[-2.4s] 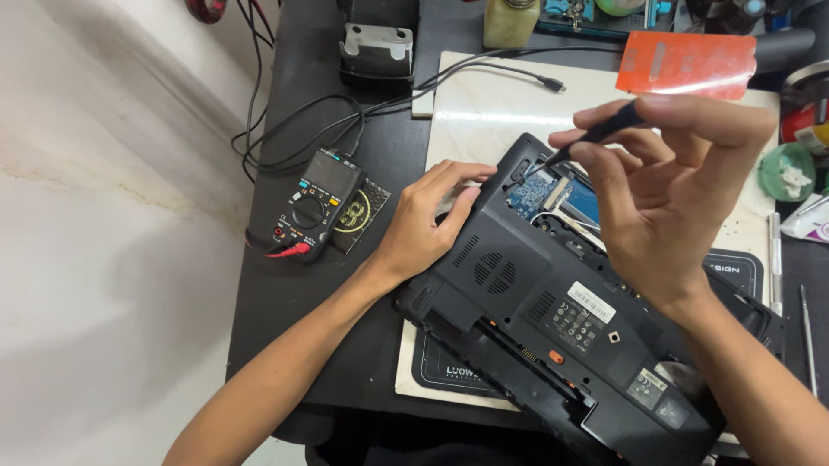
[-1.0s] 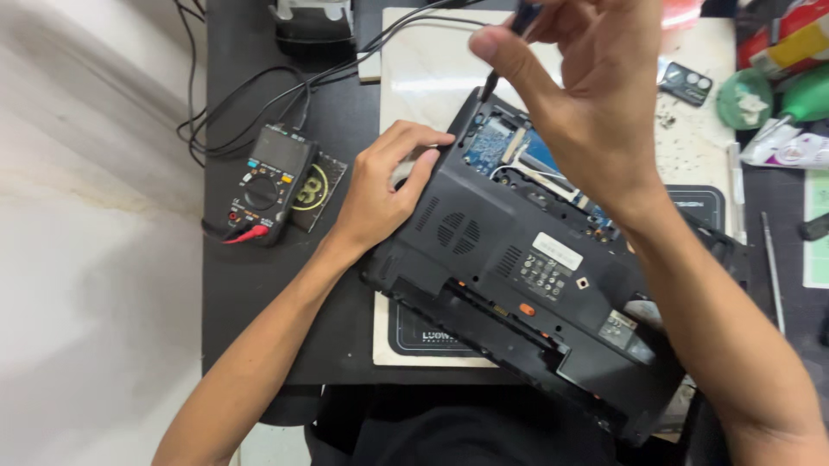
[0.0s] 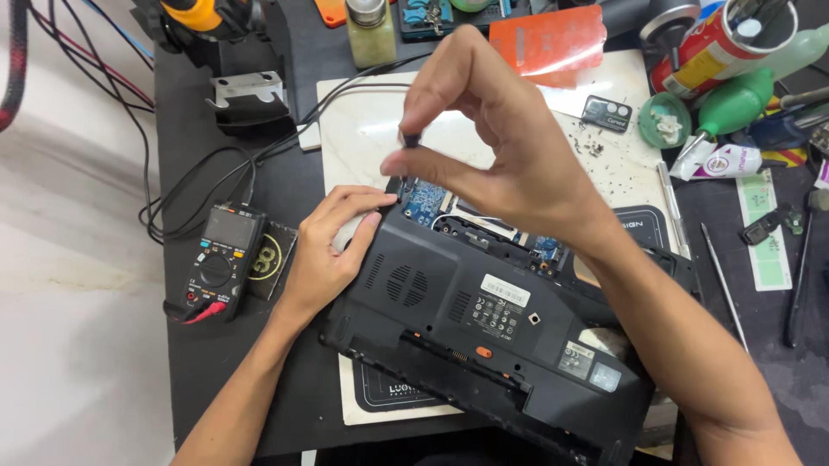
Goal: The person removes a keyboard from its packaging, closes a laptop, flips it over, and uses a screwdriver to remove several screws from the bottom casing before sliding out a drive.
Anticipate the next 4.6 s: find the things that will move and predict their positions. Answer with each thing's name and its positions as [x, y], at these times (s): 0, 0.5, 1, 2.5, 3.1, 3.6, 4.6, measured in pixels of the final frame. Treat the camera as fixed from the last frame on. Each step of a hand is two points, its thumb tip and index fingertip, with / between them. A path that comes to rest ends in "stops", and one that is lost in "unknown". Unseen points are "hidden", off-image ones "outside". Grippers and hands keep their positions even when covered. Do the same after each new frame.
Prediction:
black laptop: [499, 324] [498, 319] [499, 318] [490, 306] [490, 306] [490, 306] [539, 310]
black and blue precision screwdriver: [408, 155] [380, 139] [395, 149] [412, 113] [381, 142] [434, 112] [454, 144]
left hand: [373, 218]/[388, 198] [375, 218]/[383, 196] [375, 218]/[384, 194] [372, 222]/[378, 212] [365, 222]/[343, 214] [361, 220]/[352, 210] [506, 306]/[515, 284]
right hand: [398, 162]/[416, 120] [378, 151]/[385, 105] [385, 156]/[403, 108] [421, 91]/[467, 18] [384, 118]/[423, 68] [464, 94]/[489, 61] [707, 353]/[712, 305]

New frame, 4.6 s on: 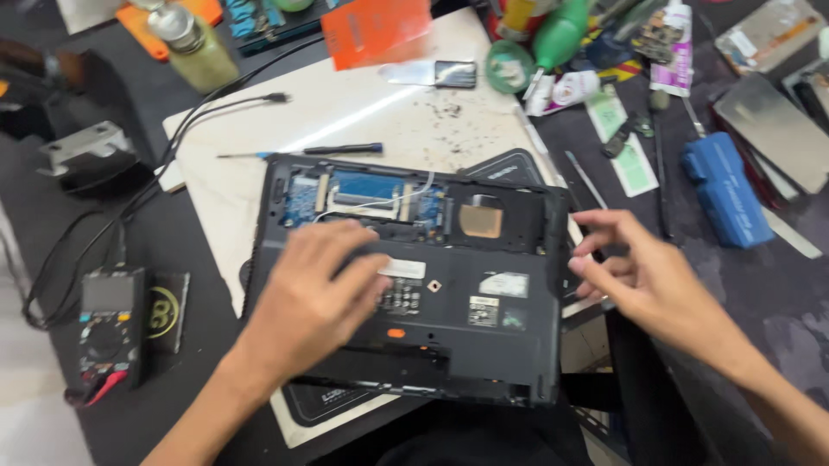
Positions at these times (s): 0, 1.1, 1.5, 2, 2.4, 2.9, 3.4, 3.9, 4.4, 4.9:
black laptop: [408, 278] [426, 273] [420, 271] [418, 274] [427, 281] [428, 276] [429, 279] [430, 258] stops
silver optical drive: hidden hidden [567, 312] [582, 322] [585, 330] [596, 329] [622, 330] [747, 364] outside outside
left hand: [380, 284]/[378, 262] [551, 362]/[566, 339] [549, 358]/[573, 331] [529, 326]/[559, 307] [549, 298]/[563, 273] [565, 306]/[584, 265] [567, 313]/[591, 272] [711, 337]/[704, 300] outside outside
right hand: [577, 267]/[575, 223] [563, 283]/[580, 239] [561, 276]/[579, 234] [577, 391]/[581, 258] [588, 398]/[594, 279] [581, 395]/[572, 279] [633, 396]/[606, 285] [705, 447]/[784, 338] outside outside

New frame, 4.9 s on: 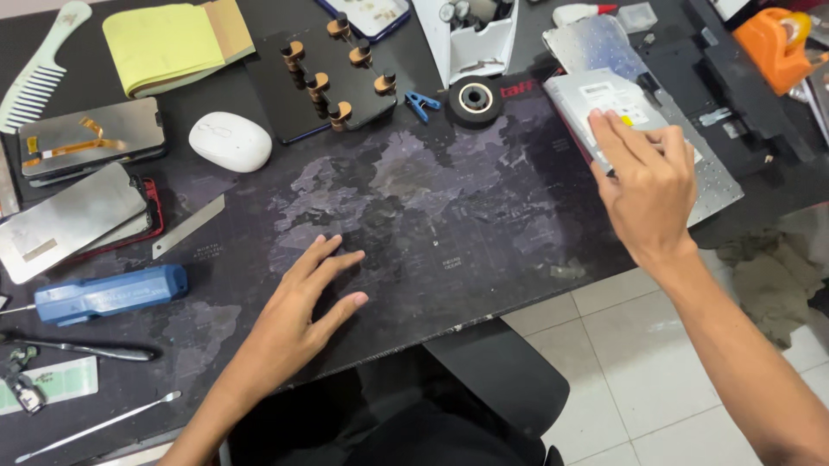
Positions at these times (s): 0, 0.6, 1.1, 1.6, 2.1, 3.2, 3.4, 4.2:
silver optical drive: [615, 119] [621, 78] [658, 77] [659, 87] hidden hidden hidden hidden
silver-backed laptop keyboard: [648, 119] [646, 106] [677, 107] [663, 104] hidden hidden hidden hidden
snap-off cutter blade: [189, 225] [189, 225] [189, 225] [189, 225] [189, 225] [189, 225] [213, 241] [195, 306]
left hand: [362, 304]/[358, 258] [363, 314]/[365, 267] [363, 315]/[365, 268] [359, 314]/[362, 272] [343, 349]/[345, 291] [339, 401]/[332, 335] [335, 401]/[333, 338] [185, 359]/[150, 358]
right hand: [596, 168]/[595, 121] [633, 128]/[645, 85] [670, 122]/[681, 85] [619, 124]/[653, 85] [454, 185]/[456, 156] [255, 236]/[234, 213] [247, 239]/[248, 218] [209, 283]/[180, 235]

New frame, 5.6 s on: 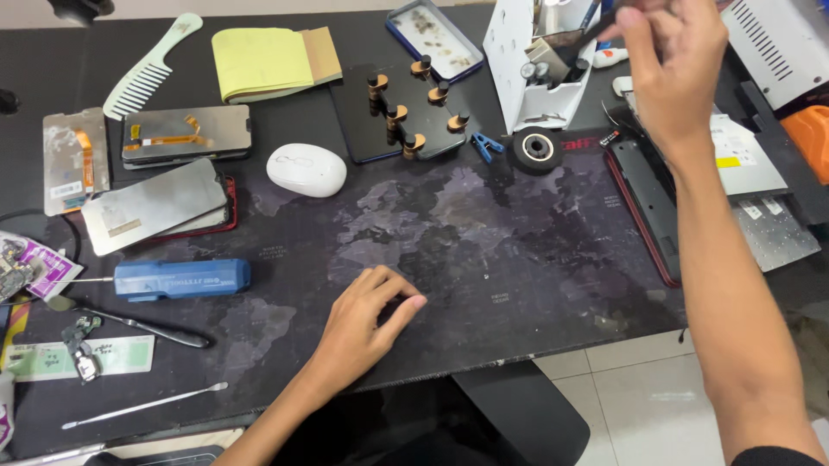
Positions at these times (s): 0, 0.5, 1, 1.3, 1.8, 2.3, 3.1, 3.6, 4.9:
black-handled small brush: [133, 324] [133, 324] [133, 324] [133, 324] [133, 324] [133, 324] [133, 324] [138, 343] outside
left hand: [419, 301]/[413, 298] [412, 304]/[404, 301] [412, 307]/[407, 306] [412, 307]/[404, 306] [413, 310]/[405, 309] [404, 305]/[397, 305] [275, 430]/[275, 413] outside/[225, 452] [249, 452]/[238, 435]

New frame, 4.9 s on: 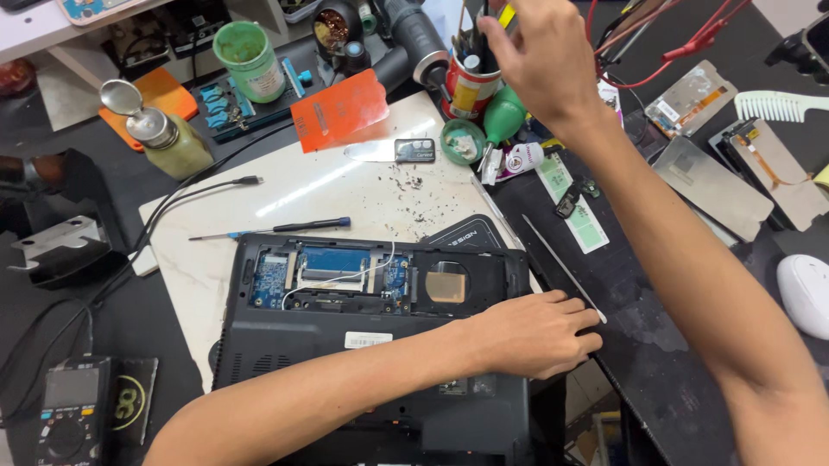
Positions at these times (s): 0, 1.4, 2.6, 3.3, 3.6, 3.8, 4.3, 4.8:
double-ended metal spudger: [563, 268] [603, 266] hidden hidden hidden hidden hidden hidden
silver craft knife: [496, 214] [496, 214] [496, 214] [479, 221] [496, 225] [480, 186] [485, 79] [499, 21]
left hand: [582, 362]/[584, 341] [566, 336]/[567, 322] [559, 323]/[568, 311] [511, 315]/[522, 296] [443, 242]/[449, 225] [449, 219]/[438, 216] [456, 207]/[423, 172] [404, 166]/[389, 152]
right hand: [483, 24]/[506, 17] [590, 249]/[581, 229] [530, 110]/[536, 93] [490, 233]/[493, 222] [494, 231]/[491, 220] [512, 175]/[507, 155] [504, 47]/[521, 29] outside

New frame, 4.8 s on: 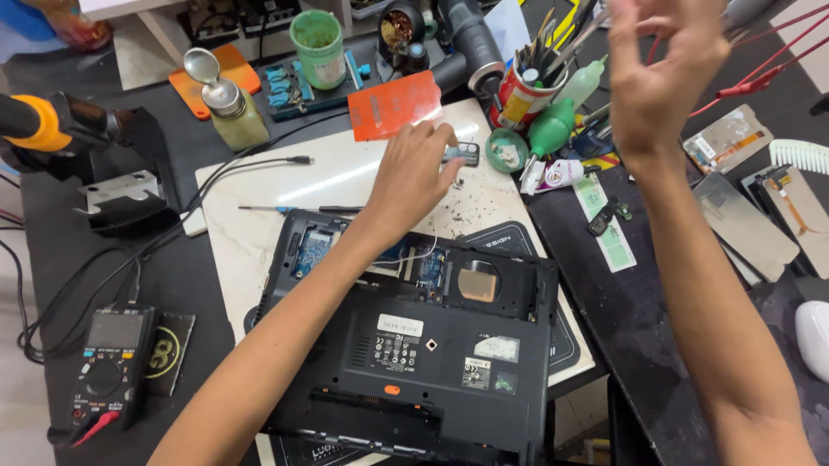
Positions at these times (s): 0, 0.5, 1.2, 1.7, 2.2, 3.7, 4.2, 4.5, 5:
flat metal pry blade with black camera-cover end: [447, 153] [446, 153] [473, 158] [573, 55] [561, 51] hidden hidden hidden hidden
left hand: [460, 162]/[448, 147] [440, 162]/[437, 139] [470, 165]/[459, 152] [461, 179]/[455, 182] [468, 180]/[453, 187] [292, 288]/[272, 256] [304, 297]/[292, 276] [298, 317]/[280, 288] [281, 303]/[260, 270]
right hand: [618, 8]/outside [557, 83]/[560, 67] [497, 163]/[503, 141] [610, 44]/[630, 30] [587, 50]/[578, 43] [550, 346]/[555, 285] [531, 330]/[544, 281] [525, 319]/[544, 278] [372, 220]/[374, 209]

